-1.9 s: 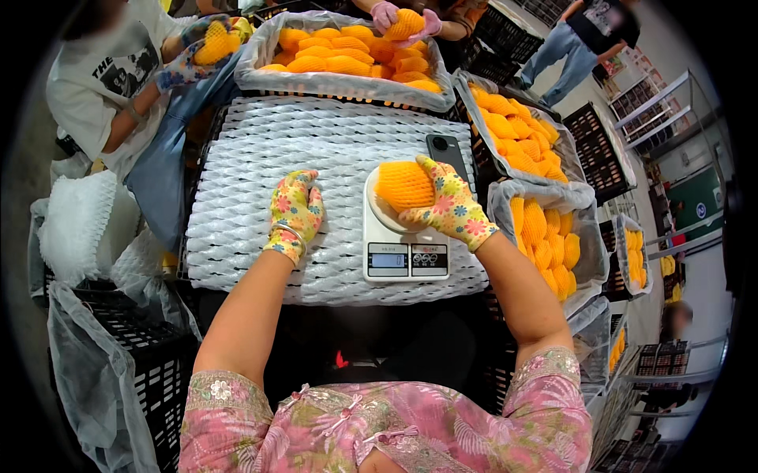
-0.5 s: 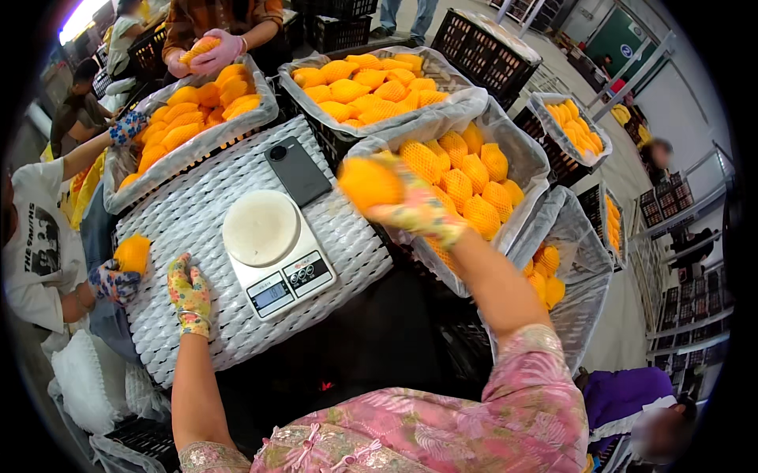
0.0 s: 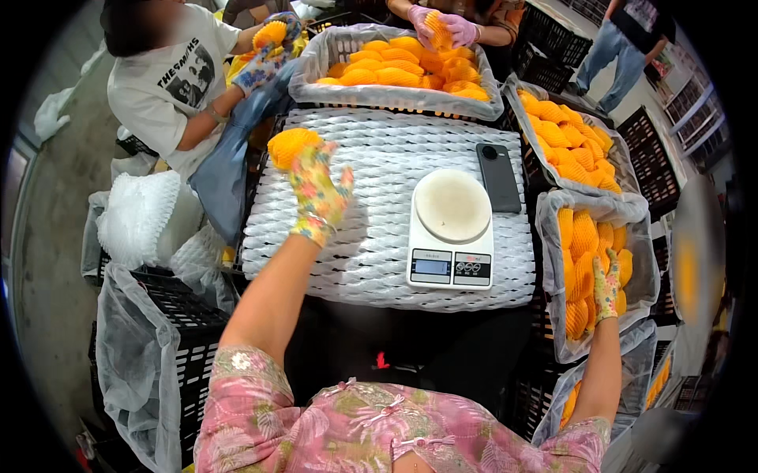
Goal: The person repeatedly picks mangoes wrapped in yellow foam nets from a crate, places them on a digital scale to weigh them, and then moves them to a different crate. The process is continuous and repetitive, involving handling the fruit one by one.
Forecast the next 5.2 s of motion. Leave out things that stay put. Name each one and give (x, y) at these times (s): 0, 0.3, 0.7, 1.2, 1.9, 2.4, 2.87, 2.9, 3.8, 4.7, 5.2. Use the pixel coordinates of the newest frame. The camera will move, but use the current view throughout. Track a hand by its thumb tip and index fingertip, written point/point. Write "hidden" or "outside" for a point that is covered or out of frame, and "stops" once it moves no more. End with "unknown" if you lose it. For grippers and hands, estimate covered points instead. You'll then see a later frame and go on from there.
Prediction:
mango in yellow foam net: (293, 148) (302, 145) (383, 160) (452, 198) (443, 198) (580, 281) (572, 314) (572, 315) hidden hidden hidden
mango in yellow foam net: hidden (392, 134) (392, 134) (392, 134) (382, 136) (455, 196) (446, 205) (446, 205) (438, 186) (518, 268) (560, 301)
left hand: (347, 170)/(330, 143) (308, 162)/(291, 129) (384, 184)/(374, 131) (398, 135)/(375, 102) (388, 154)/(368, 116) (461, 215)/(450, 165) (370, 187)/(357, 160) (363, 189)/(350, 162) (351, 206)/(344, 182) (521, 324)/(519, 251) (529, 338)/(555, 292)
right hand: (591, 260)/(603, 246) (556, 231)/(565, 206) (491, 197)/(497, 172) (497, 224)/(504, 193) (438, 219)/(436, 167) (569, 293)/(583, 258) (564, 304)/(571, 282) (566, 299)/(575, 273) (451, 208)/(448, 171) (526, 314)/(533, 305) (573, 331)/(563, 289)

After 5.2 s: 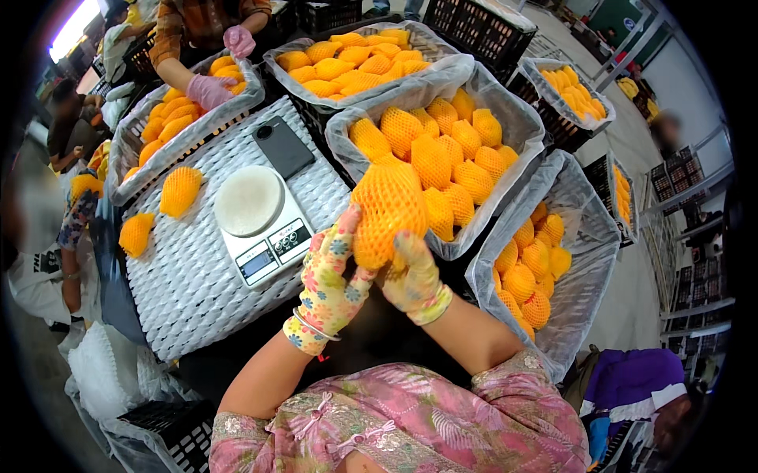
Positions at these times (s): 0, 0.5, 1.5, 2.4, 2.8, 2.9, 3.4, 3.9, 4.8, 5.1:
mango in yellow foam net: (387, 213) (468, 191) hidden hidden hidden hidden hidden hidden hidden hidden
mango in yellow foam net: (136, 234) (136, 234) hidden (230, 190) (241, 200) (241, 200) (241, 200) (237, 200) (359, 183) (416, 191)
mango in yellow foam net: (180, 192) (180, 192) (180, 192) (292, 150) (437, 104) (429, 109) hidden hidden hidden hidden
left hand: (375, 268)/(356, 213) (214, 217)/(183, 192) (160, 213)/(134, 188) (241, 213)/(212, 176) (190, 227)/(170, 207) (181, 238)/(164, 220) (201, 241)/(185, 229) (198, 237)/(186, 227) (369, 225)/(322, 169) (406, 226)/(375, 170)
right hand: (403, 237)/(378, 200) (469, 215)/(468, 167) (295, 183)/(267, 153) (296, 176)/(293, 127) (428, 115)/(445, 100) (424, 118)/(440, 100) (290, 162)/(301, 128) (239, 218)/(237, 180) (393, 210)/(388, 188) (449, 203)/(423, 177)

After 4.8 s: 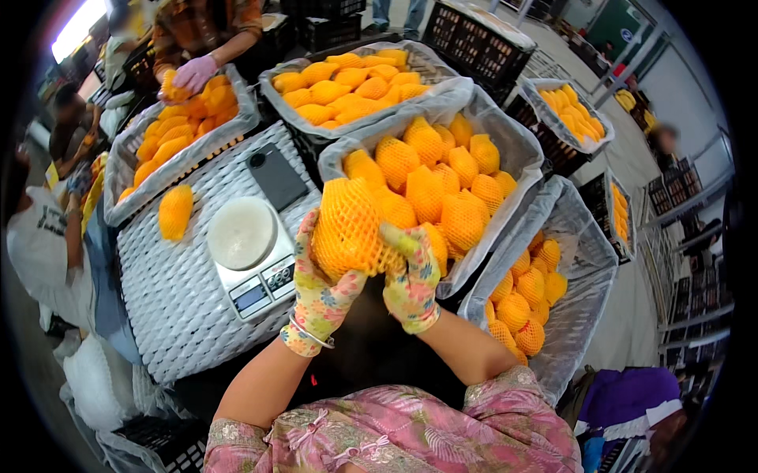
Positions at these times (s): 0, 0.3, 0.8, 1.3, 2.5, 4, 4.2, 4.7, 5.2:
mango in yellow foam net: (351, 228) (409, 237) (464, 157) (481, 152) hidden hidden hidden hidden hidden
mango in yellow foam net: (175, 212) (175, 212) (175, 212) (185, 199) (231, 227) (491, 187) hidden hidden hidden
mango in yellow foam net: hidden hidden hidden hidden hidden (178, 210) (185, 204) (232, 220) (233, 222)
left hand: (360, 273)/(313, 209) (398, 276)/(368, 212) (279, 246)/(247, 203) (193, 213)/(166, 193) outside (190, 216)/(166, 197) (202, 213)/(179, 188) (220, 258)/(185, 217) (202, 282)/(183, 262)
right hand: (386, 253)/(380, 231) (443, 249)/(417, 217) (462, 181)/(473, 151) (484, 175)/(479, 148) (246, 235)/(208, 206) (475, 201)/(475, 176) (460, 168)/(462, 145) (276, 212)/(259, 181) (256, 226)/(224, 189)

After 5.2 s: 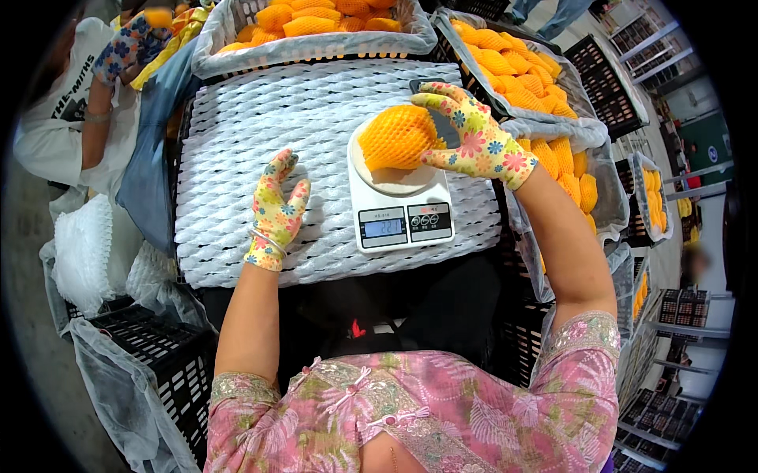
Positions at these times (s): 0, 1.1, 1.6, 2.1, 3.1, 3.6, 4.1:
mango in yellow foam net: (398, 138) (586, 159) (578, 158) hidden hidden hidden hidden
mango in yellow foam net: hidden hidden (297, 92) (297, 92) (297, 92) (297, 92) (379, 130)
mango in yellow foam net: hidden hidden hidden (191, 56) (191, 56) (240, 116) (329, 113)
left hand: (304, 183)/(289, 151) (278, 192)/(265, 160) (299, 192)/(283, 159) (310, 186)/(295, 154) (241, 120)/(218, 85) (246, 134)/(227, 99) (326, 145)/(315, 78)
right hand: (427, 157)/(415, 101) (575, 161)/(592, 157) (564, 153)/(578, 142) (306, 101)/(333, 77) (443, 141)/(440, 108) (449, 144)/(448, 113) (392, 156)/(399, 104)

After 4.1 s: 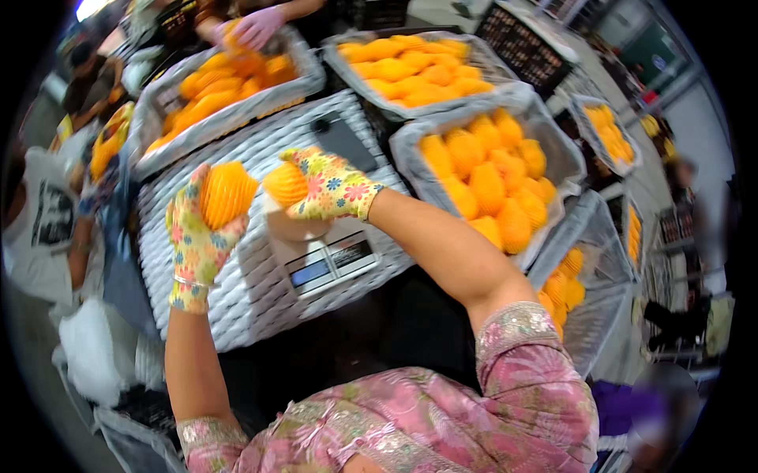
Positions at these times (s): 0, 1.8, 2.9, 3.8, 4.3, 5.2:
mango in yellow foam net: (226, 194) (278, 207) (520, 157) hidden hidden hidden
mango in yellow foam net: hidden (211, 182) (223, 162) (287, 216) (286, 222) (533, 131)
left hand: (237, 220)/(205, 169) (228, 247)/(216, 228) (240, 173)/(204, 151) (249, 243)/(220, 217) (247, 248)/(227, 224) (217, 257)/(202, 236)
right hand: (296, 208)/(290, 156) (304, 228)/(275, 181) (519, 164)/(525, 144) (343, 221)/(313, 169) (322, 239)/(268, 189) (529, 152)/(538, 123)

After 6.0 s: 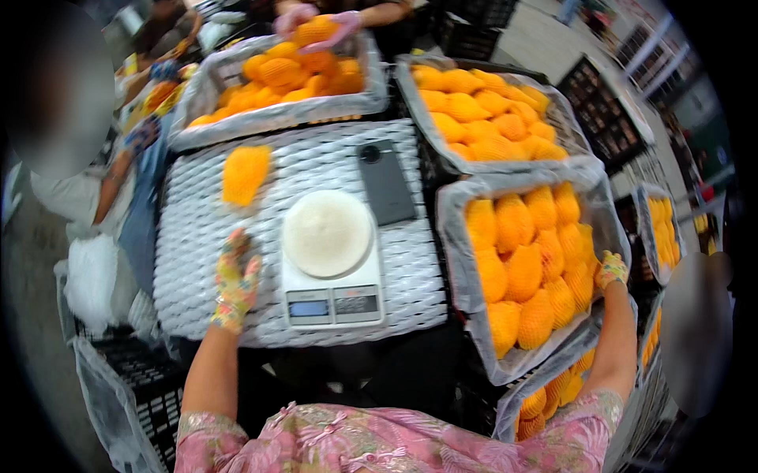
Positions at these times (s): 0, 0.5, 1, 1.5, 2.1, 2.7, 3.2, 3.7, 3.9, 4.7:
mango in yellow foam net: (245, 174) (245, 174) (266, 166) (318, 225) (320, 226) (440, 184) hidden hidden hidden hidden
mango in yellow foam net: hidden hidden hidden hidden hidden (253, 183) (253, 183) (253, 183) (254, 188) (321, 225)
left hand: (258, 257)/(244, 227) (267, 253)/(255, 225) (267, 253)/(257, 226) (254, 248)/(242, 226) (252, 246)/(244, 223) (237, 249)/(232, 227) (244, 256)/(237, 232) (256, 253)/(247, 230) (262, 250)/(253, 226) (261, 243)/(251, 222)
right hand: (607, 271)/(612, 257) (317, 176)/(343, 138) (264, 189)/(273, 138) (347, 235)/(346, 173) (361, 227)/(357, 187) (433, 210)/(439, 164) (573, 193)/(583, 182) (316, 186)/(278, 152) (276, 196)/(247, 166) (362, 240)/(379, 189)

